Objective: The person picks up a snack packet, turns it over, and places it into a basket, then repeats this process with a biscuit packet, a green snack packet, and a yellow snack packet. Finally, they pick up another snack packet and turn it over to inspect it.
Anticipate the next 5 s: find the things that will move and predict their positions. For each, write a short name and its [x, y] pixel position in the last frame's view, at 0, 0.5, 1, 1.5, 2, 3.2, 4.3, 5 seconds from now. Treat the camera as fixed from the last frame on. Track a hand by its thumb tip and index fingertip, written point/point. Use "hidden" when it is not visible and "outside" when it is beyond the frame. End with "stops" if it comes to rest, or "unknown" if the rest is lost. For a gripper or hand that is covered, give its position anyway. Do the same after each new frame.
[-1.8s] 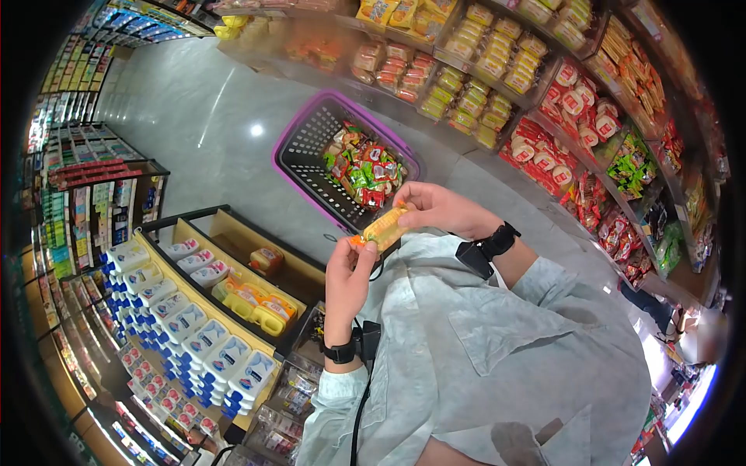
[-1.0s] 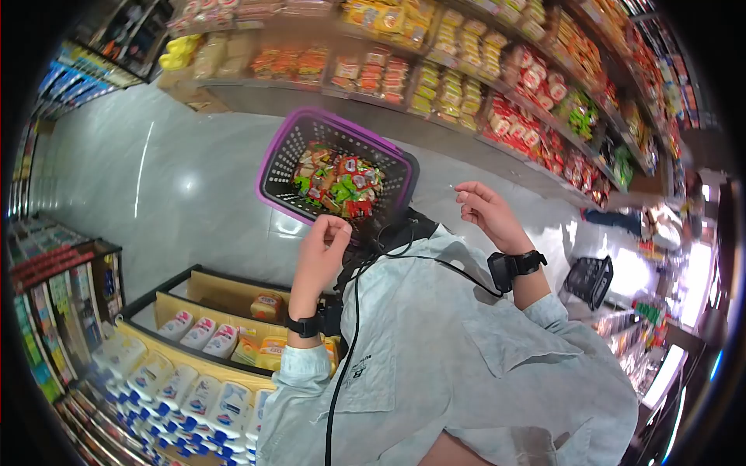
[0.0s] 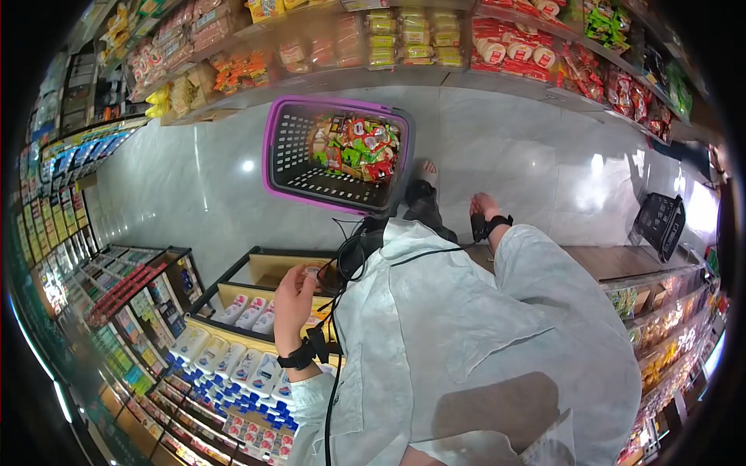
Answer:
left hand: [312, 274]/[305, 265] [305, 243]/[299, 230] [267, 227]/[266, 212] [280, 252]/[281, 244] [334, 276]/[331, 268] [266, 249]/[275, 226] [352, 148]/[340, 151] [341, 144]/[344, 148]
right hand: [470, 191]/[469, 195] [477, 177]/[478, 181] unknown

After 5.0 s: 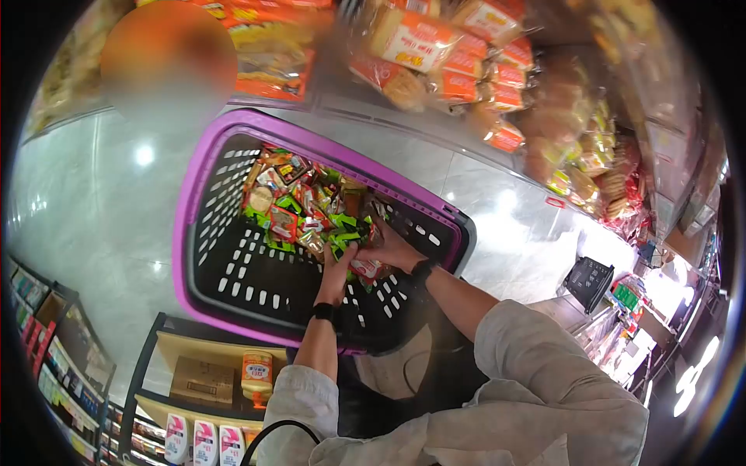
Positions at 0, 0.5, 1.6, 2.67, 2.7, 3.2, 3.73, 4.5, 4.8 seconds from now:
bunch of lime-green snack packets: [345, 231] [364, 448] hidden hidden hidden hidden hidden hidden hidden
red snack pouch with silvery window: [368, 268] hidden hidden hidden hidden hidden outside hidden hidden
left hand: [353, 245]/[342, 239] outside/[317, 443] unknown
right hand: [358, 255]/[371, 216] outside/[405, 426] unknown

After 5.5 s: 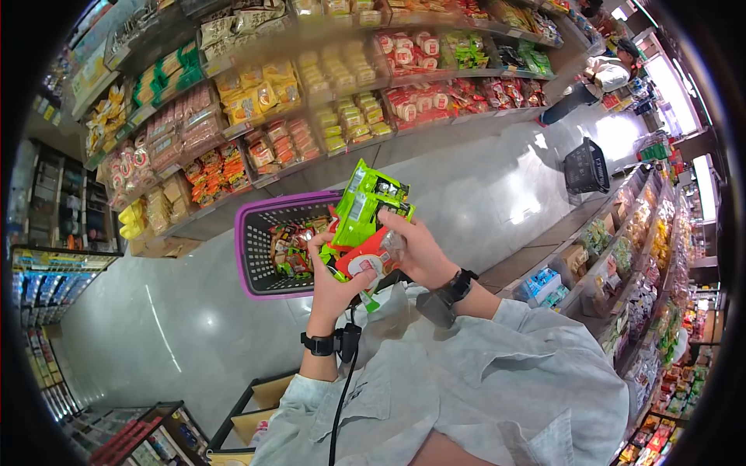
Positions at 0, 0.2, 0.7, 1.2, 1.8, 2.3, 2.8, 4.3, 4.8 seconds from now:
bunch of lime-green snack packets: [371, 203] [389, 183] [410, 184] [403, 182] [376, 195] [436, 180] [524, 141] [481, 37] [471, 52]
flat orange packet with green edges: hidden hidden [392, 225] [365, 203] [345, 220] [383, 209] [451, 163] [436, 47] [459, 60]
red snack pouch with silvery window: [371, 257] [382, 246] [411, 252] [371, 250] [341, 262] [404, 248] [469, 208] [456, 67] [488, 80]
red snack pouch with orange-brown contents: [340, 222] [349, 219] [379, 238] [341, 229] [321, 236] hidden hidden [450, 54] [468, 66]
long green packet with pale contents: [369, 302] [386, 291] [430, 283] [388, 292] [353, 304] [421, 285] [484, 239] [470, 77] [504, 89]
small lime-green snack packet: [332, 262] [343, 256] [383, 280] hidden hidden hidden hidden hidden hidden
left hand: [373, 271]/[334, 238] [384, 261]/[342, 231] [420, 268]/[371, 257] [364, 269]/[332, 245] [324, 279]/[327, 252] [397, 260]/[372, 232] [467, 212]/[448, 192] [452, 63]/[447, 66] [496, 77]/[473, 78]
right hand: [386, 213]/[371, 208] [405, 194]/[387, 195] [431, 182]/[398, 194] [421, 177]/[384, 187] [395, 190]/[366, 193] [453, 174]/[422, 181] [535, 142]/[516, 138] [491, 47]/[483, 39] [480, 55]/[470, 47]

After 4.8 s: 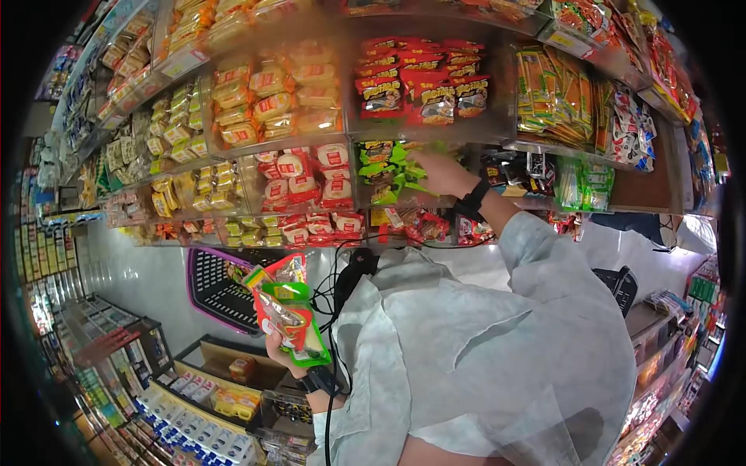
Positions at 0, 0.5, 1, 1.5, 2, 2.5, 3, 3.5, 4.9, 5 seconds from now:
bunch of lime-green snack packets: [404, 171] [425, 171] [421, 165] [444, 175] [447, 175] [431, 170] [440, 167] [426, 160] [445, 169] [445, 169]
flat orange packet with green edges: [253, 277] [269, 240] [259, 240] [263, 244] [266, 242] [265, 242] [256, 248] [262, 243] [328, 248] [331, 244]
red snack pouch with silvery window: [282, 318] [288, 286] [276, 287] [279, 292] [279, 288] [281, 289] [276, 291] [280, 287] [320, 296] [319, 298]
red snack pouch with orange-brown contents: [286, 271] [301, 238] [290, 237] [293, 244] [296, 242] [295, 242] [288, 246] [293, 241] [303, 261] [303, 261]
long green packet with pale contents: [303, 337] [307, 310] [295, 312] [295, 315] [295, 314] [297, 315] [294, 318] [296, 314] [319, 331] [320, 331]
left hand: [271, 335]/[269, 304] [268, 300]/[279, 285] [259, 301]/[269, 283] [258, 303]/[267, 284] [258, 300]/[268, 283] [260, 304]/[270, 283] [256, 307]/[263, 287] [259, 303]/[266, 282] [301, 309]/[292, 271] [300, 308]/[297, 269]
right hand: [423, 179]/[409, 160] [437, 191]/[443, 178] [422, 175]/[429, 159] [454, 182]/[460, 171] [467, 191]/[469, 171] [446, 177]/[438, 162] [397, 194]/[409, 178] [407, 177]/[403, 166] [335, 246]/[332, 244] [340, 238]/[336, 232]

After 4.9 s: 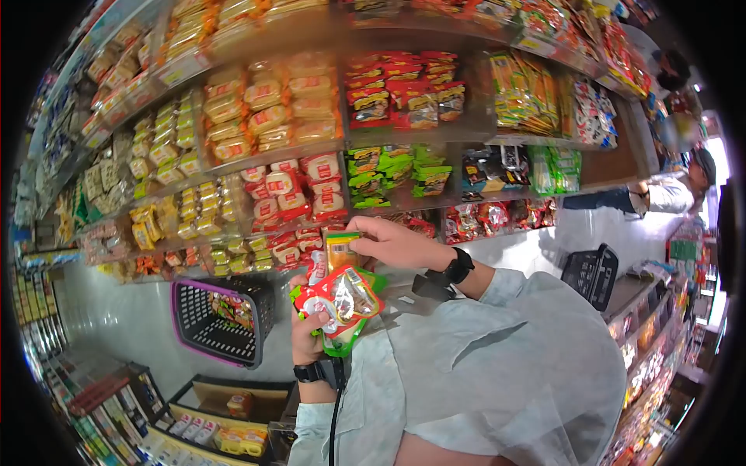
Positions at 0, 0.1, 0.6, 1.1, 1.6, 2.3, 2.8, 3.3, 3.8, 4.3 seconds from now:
flat orange packet with green edges: [342, 250] [345, 245] [428, 184] [526, 98] [519, 93] hidden hidden hidden hidden hidden
red snack pouch with silvery window: [339, 299] [340, 302] [338, 296] [361, 290] [381, 302] [338, 397] [346, 410] [392, 352] [426, 298] [410, 338]
red snack pouch with orange-brown contents: [317, 267] [317, 267] [319, 260] [347, 253] [361, 271] [339, 341] [355, 358] [410, 256] [421, 192] [393, 275]
long green packet with pale contents: [344, 336] [344, 337] [337, 331] [355, 327] [376, 341] [348, 405] [355, 418] [389, 373] [426, 334] [411, 361]
small lime-green snack packet: [297, 297] [297, 296] hidden hidden hidden [301, 371] [318, 382] [352, 327] [376, 290] [372, 315]
left hand: [323, 315]/[306, 279] [321, 315]/[309, 277] [309, 309]/[302, 280] [325, 308]/[320, 281] [347, 327]/[325, 289] [325, 391]/[309, 351] [338, 406]/[324, 355] [372, 360]/[344, 302] [404, 321]/[363, 270] [395, 347]/[376, 288]
right hand: [351, 245]/[346, 245] [355, 237]/[347, 234] [438, 182]/[435, 165] [532, 97]/[538, 91] [534, 104]/[536, 96] [371, 336]/[359, 312] [370, 370]/[363, 346] [426, 263]/[420, 245] [443, 202]/[442, 201] [433, 262]/[412, 277]

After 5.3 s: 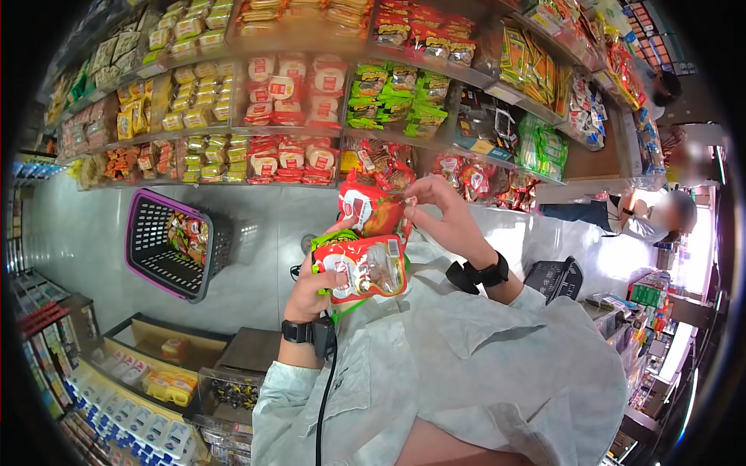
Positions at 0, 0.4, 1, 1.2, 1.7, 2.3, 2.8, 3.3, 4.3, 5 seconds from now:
red snack pouch with silvery window: [360, 268] [462, 197] [538, 183] [537, 190] [506, 175] [471, 177] [535, 160] [535, 160] hidden hidden
red snack pouch with orange-brown contents: [373, 210] [425, 169] [483, 161] [486, 174] [487, 196] [488, 189] [473, 195] [450, 189] [480, 177] hidden
long green packet with pale contents: [347, 308] [417, 269] [458, 256] [454, 260] [446, 245] [449, 242] [454, 246] [454, 249] [419, 260] [457, 186]
small lime-green snack packet: [331, 240] [381, 211] [430, 219] [438, 217] [432, 220] [432, 218] [435, 226] [437, 228] [394, 245] [399, 165]
left hand: [345, 279]/[351, 222] [409, 235]/[387, 195] [456, 233]/[437, 202] [462, 239]/[447, 211] [442, 247]/[442, 210] [445, 246]/[438, 208] [448, 251]/[439, 212] [449, 253]/[445, 213] [404, 262]/[398, 226] [402, 171]/[392, 157]
right hand: [408, 213]/[410, 197] [443, 223]/[439, 210] [489, 200]/[474, 193] [489, 202]/[472, 194] [501, 195]/[494, 187] [460, 178]/[455, 181] [458, 194]/[441, 195] [449, 195]/[449, 197] [437, 239]/[421, 226] [475, 171]/[463, 162]

